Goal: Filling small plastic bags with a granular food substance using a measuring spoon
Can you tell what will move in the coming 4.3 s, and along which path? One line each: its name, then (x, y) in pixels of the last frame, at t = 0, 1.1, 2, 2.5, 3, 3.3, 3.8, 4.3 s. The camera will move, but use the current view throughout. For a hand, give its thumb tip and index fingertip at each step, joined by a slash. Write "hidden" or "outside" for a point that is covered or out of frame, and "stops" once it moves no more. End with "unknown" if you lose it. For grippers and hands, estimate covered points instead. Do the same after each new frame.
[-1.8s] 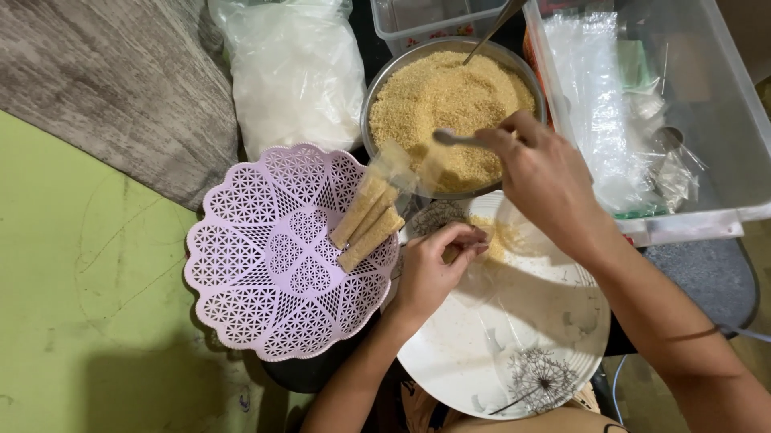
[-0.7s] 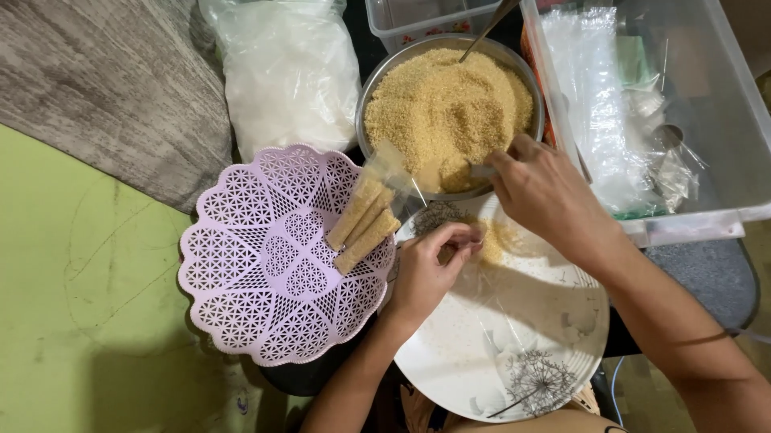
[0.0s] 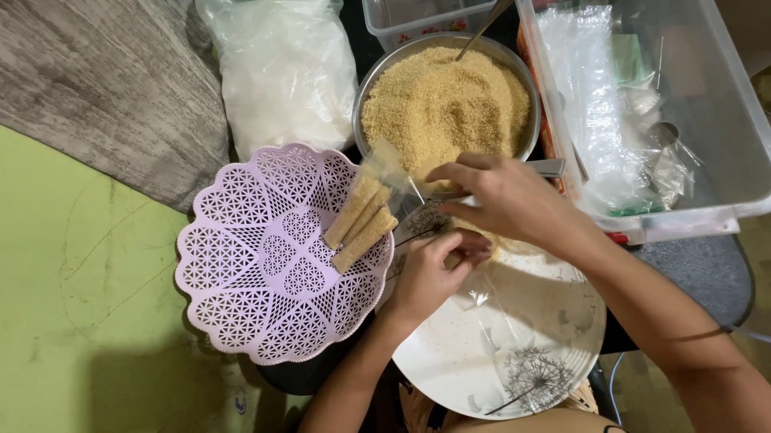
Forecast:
gray measuring spoon: (530, 170) (530, 170) (493, 170) (480, 168) (499, 172) (514, 197) (517, 203) (505, 209)
small clear plastic bag: (479, 274) (478, 277) (476, 265) (470, 258) stops
filled narrow plastic packet: (352, 210) (334, 199) (344, 183) stops
left hand: (483, 256)/(489, 248) (486, 257)/(488, 249) (483, 251)/(485, 242) (470, 242)/(472, 233) (469, 243)/(465, 233) (476, 247)/(469, 227) stops
right hand: (442, 208)/(432, 184) (350, 147)/(352, 145) (518, 167)/(513, 166) (501, 172)/(488, 163) (498, 180)/(493, 163) (515, 205)/(507, 188) (523, 207)/(509, 196) (527, 204)/(508, 201)

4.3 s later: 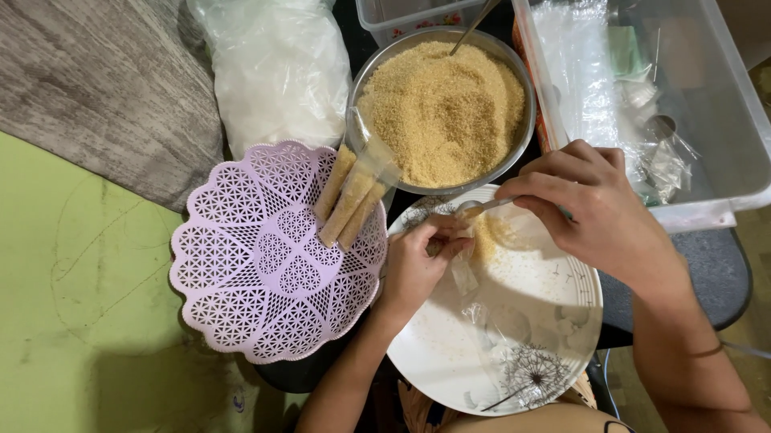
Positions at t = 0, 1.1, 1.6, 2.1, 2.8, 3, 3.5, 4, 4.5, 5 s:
gray measuring spoon: (494, 204) (470, 163) (513, 188) (511, 198) (499, 216) (496, 211) (461, 163) (475, 159) (514, 198) (504, 203)
small clear plastic bag: (464, 260) (463, 240) (467, 243) (468, 242) (469, 243) (470, 242) stops
left hand: (473, 245)/(464, 225) (473, 240)/(461, 224) (473, 250)/(462, 224) (475, 254)/(467, 231) (482, 260)/(471, 226) (478, 258)/(469, 231) (476, 248)/(466, 229) (477, 246)/(466, 226) (475, 250)/(465, 237) (476, 253)/(466, 228)
right hand: (519, 200)/(500, 197) (474, 173)/(471, 158) (517, 201)/(506, 183) (519, 205)/(507, 191) (531, 204)/(510, 209) (529, 202)/(510, 202) (486, 172)/(472, 166) (485, 167)/(474, 153) (527, 205)/(507, 187) (529, 198)/(502, 192)

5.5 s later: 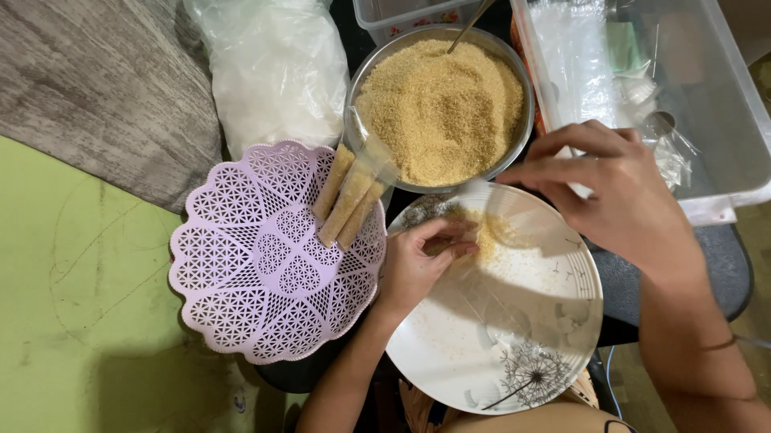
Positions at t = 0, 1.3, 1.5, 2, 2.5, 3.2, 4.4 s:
gray measuring spoon: (492, 185) (512, 195) (512, 203) (496, 209) (471, 159) (472, 166) (496, 207)
right hand: (529, 176)/(501, 175) (523, 199)/(503, 186) (529, 207)/(505, 193) (536, 201)/(506, 200) (504, 164)/(481, 160) (487, 169)/(471, 157) (533, 199)/(504, 194)

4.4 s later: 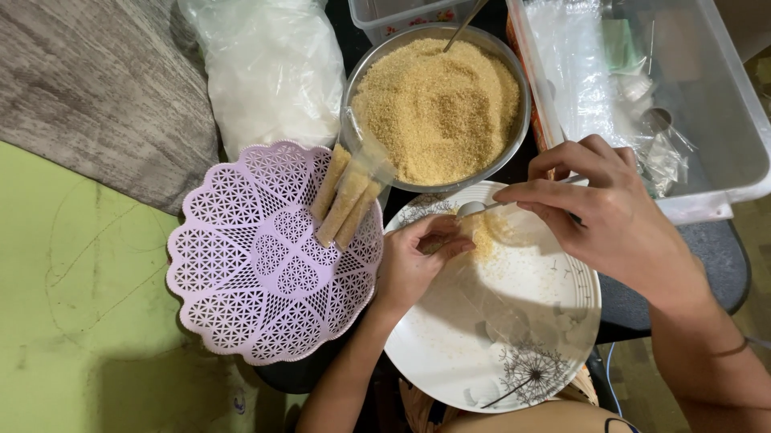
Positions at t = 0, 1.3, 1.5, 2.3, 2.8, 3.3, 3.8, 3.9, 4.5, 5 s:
gray measuring spoon: (492, 206) (481, 171) (496, 187) (496, 203) (468, 142) (450, 160) (491, 173) (498, 183) (496, 202) (477, 147)
right hand: (528, 197)/(499, 192) (481, 177)/(466, 161) (504, 197)/(486, 176) (516, 204)/(495, 194) (482, 147)/(475, 141) (460, 160)/(451, 157) (494, 181)/(480, 162) (504, 193)/(486, 172) (528, 196)/(494, 190) (517, 144)/(480, 140)

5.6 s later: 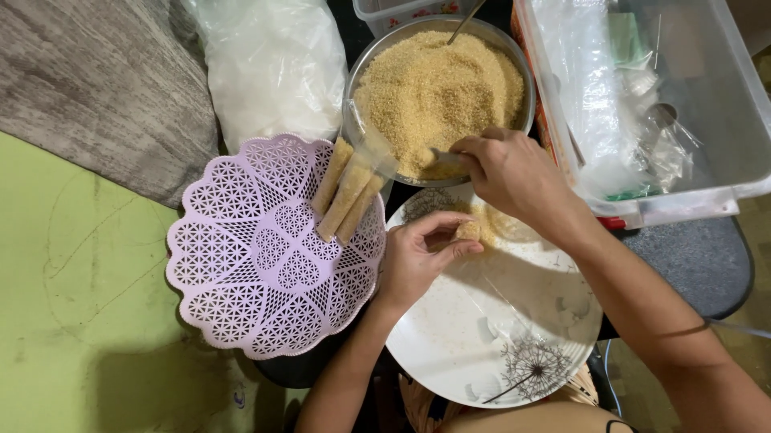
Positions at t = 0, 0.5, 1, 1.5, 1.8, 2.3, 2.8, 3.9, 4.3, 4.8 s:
gray measuring spoon: (453, 156) (503, 171) (515, 203) (507, 205) (502, 213) (475, 150) (455, 152) (512, 204) (501, 211) (473, 133)
right hand: (457, 160)/(456, 158) (505, 177)/(496, 163) (526, 210)/(513, 190) (540, 204)/(515, 200) (541, 202)/(515, 208) (501, 153)/(483, 142) (462, 161)/(458, 149) (531, 212)/(510, 197) (538, 207)/(511, 205) (494, 144)/(483, 140)

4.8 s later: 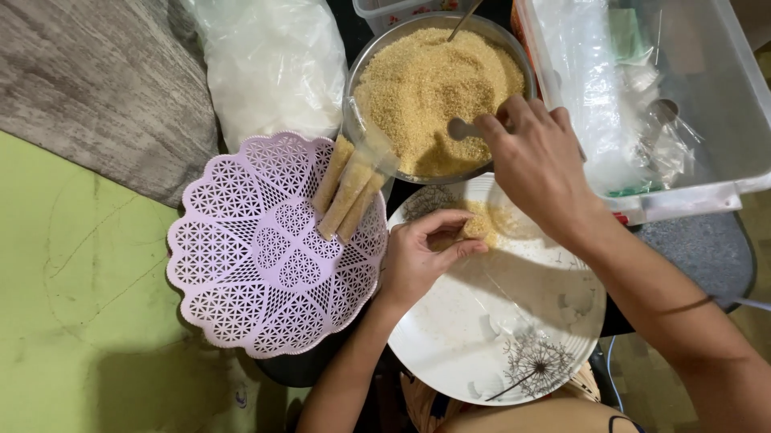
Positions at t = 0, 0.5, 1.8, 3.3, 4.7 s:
gray measuring spoon: (473, 130) (463, 146) (507, 208) (493, 127) (493, 127)
small clear plastic bag: (476, 229) (474, 229) (474, 229) (462, 220) (473, 203)
left hand: (487, 250)/(474, 222) (487, 247)/(473, 219) (484, 250)/(476, 220) (469, 239)/(468, 211) (480, 246)/(486, 212)
right hand: (494, 141)/(483, 137) (466, 155)/(464, 142) (542, 208)/(517, 205) (466, 215)/(462, 208) (474, 178)/(474, 181)

